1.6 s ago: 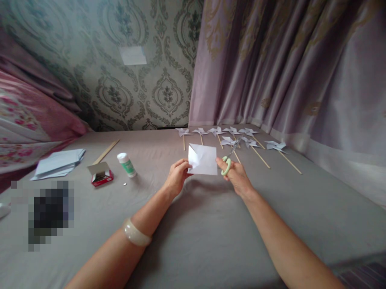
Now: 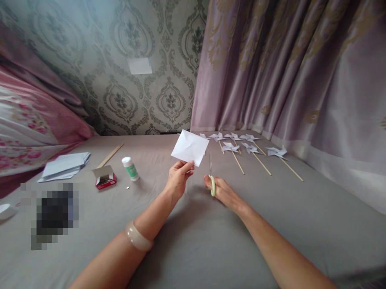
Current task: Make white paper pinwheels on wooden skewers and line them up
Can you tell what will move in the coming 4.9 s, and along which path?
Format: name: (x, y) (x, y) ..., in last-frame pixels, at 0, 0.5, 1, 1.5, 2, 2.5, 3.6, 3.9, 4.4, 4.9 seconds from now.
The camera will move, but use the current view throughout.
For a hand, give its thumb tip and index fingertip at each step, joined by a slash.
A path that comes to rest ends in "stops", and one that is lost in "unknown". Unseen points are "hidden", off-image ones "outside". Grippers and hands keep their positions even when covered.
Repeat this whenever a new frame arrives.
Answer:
white paper square: (191, 148) (193, 148) (194, 148) (194, 148) (193, 148) (198, 150) (197, 151) (198, 152) (197, 152) (201, 153)
green-handled scissors: (212, 177) (207, 183) (206, 182) (206, 182) (206, 181) (209, 180) stops
left hand: (196, 162)/(190, 167) (199, 163)/(194, 165) (200, 163)/(195, 165) (200, 163)/(196, 165) (200, 163)/(196, 165) (204, 167)/(201, 168) stops
right hand: (203, 178)/(211, 189) (199, 185)/(207, 198) (198, 186)/(210, 196) (197, 185)/(210, 196) (196, 186)/(210, 195) (198, 184)/(209, 194) (199, 183)/(211, 193) (199, 182)/(210, 193) (199, 183)/(210, 194) (202, 180)/(208, 196)

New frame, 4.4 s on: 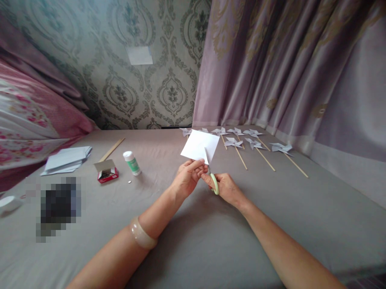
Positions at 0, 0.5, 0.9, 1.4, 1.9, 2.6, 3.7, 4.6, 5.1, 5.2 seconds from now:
white paper square: (200, 146) (204, 147) (194, 142) (205, 157) (208, 161) (210, 155) (196, 148) (196, 146) stops
green-handled scissors: (212, 174) (214, 174) (208, 180) (236, 158) (231, 161) (232, 163) (209, 179) stops
left hand: (206, 161)/(201, 163) (206, 162)/(202, 162) (198, 158)/(193, 159) (195, 165)/(194, 165) (196, 166)/(197, 165) (212, 172)/(209, 172) (202, 160)/(196, 163) stops
right hand: (202, 178)/(212, 189) (205, 175)/(211, 191) (199, 187)/(214, 193) (222, 161)/(225, 166) (218, 167)/(225, 171) (219, 163)/(222, 167) (200, 182)/(211, 194) (200, 181)/(212, 193) stops

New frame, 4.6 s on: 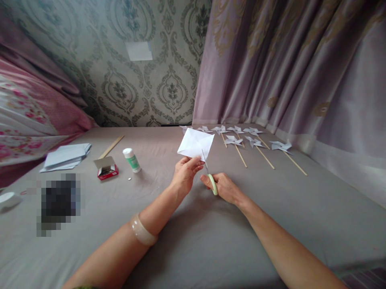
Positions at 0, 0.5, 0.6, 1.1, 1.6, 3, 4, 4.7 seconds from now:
left hand: (202, 157)/(197, 160) (202, 156)/(196, 160) (202, 156)/(196, 160) (206, 161)/(201, 162) (206, 161)/(202, 163) (204, 159)/(199, 161) (192, 152)/(188, 150) (194, 151)/(188, 151)
right hand: (200, 179)/(211, 190) (199, 179)/(213, 189) (199, 178)/(213, 188) (201, 177)/(212, 188) (201, 176)/(212, 188) (201, 177)/(213, 188) (205, 176)/(214, 185) (200, 180)/(206, 197)

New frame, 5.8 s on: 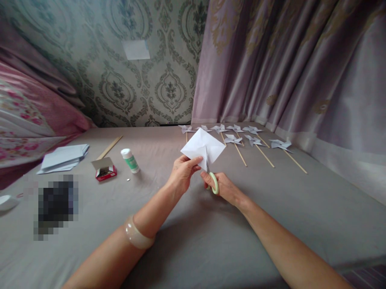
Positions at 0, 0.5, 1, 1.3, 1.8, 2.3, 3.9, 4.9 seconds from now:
white paper square: (203, 148) (203, 148) (202, 148) (190, 144) (191, 155) (196, 164) (197, 167) (197, 167)
green-handled scissors: (211, 174) (212, 174) (211, 174) (207, 180) (228, 179) (250, 197) (295, 212) (295, 212)
green and white glue stick: (130, 160) (130, 160) (130, 160) (130, 160) (130, 160) (130, 160) (130, 159) (196, 169)
left hand: (205, 159)/(200, 155) (204, 159)/(200, 156) (204, 159)/(200, 156) (193, 153)/(186, 153) (188, 160)/(186, 157) (193, 167)/(191, 165) (138, 159)/(133, 158) (204, 168)/(195, 168)
right hand: (200, 173)/(208, 189) (201, 173)/(209, 189) (201, 173)/(208, 190) (199, 186)/(209, 199) (223, 186)/(237, 187) (254, 205)/(268, 202) unknown

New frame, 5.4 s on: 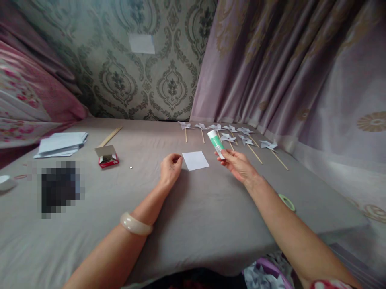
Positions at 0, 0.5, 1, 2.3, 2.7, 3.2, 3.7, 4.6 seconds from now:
green and white glue stick: (218, 145) (212, 148) (201, 150) (198, 152) (198, 152) (198, 152) (199, 153) (202, 147)
left hand: (183, 158)/(184, 159) (197, 171)/(198, 171) stops
right hand: (219, 152)/(219, 153) (213, 141)/(215, 143) (198, 147)/(196, 141) (195, 153)/(195, 150) (195, 153)/(196, 149) (195, 153)/(196, 150) (196, 154)/(196, 151) (199, 149)/(198, 145)

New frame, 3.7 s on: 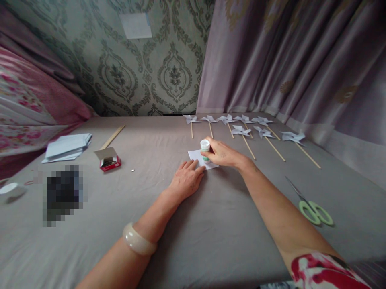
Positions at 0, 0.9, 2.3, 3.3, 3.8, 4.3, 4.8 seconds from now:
green and white glue stick: (206, 152) (209, 145) (214, 143) (203, 147) (210, 145) (203, 150) (204, 150)
right hand: (202, 153)/(203, 149) (205, 147)/(204, 143) (210, 145)/(210, 140) (200, 149)/(200, 144) (206, 147)/(205, 142) (198, 154)/(200, 149) (202, 156)/(200, 148)

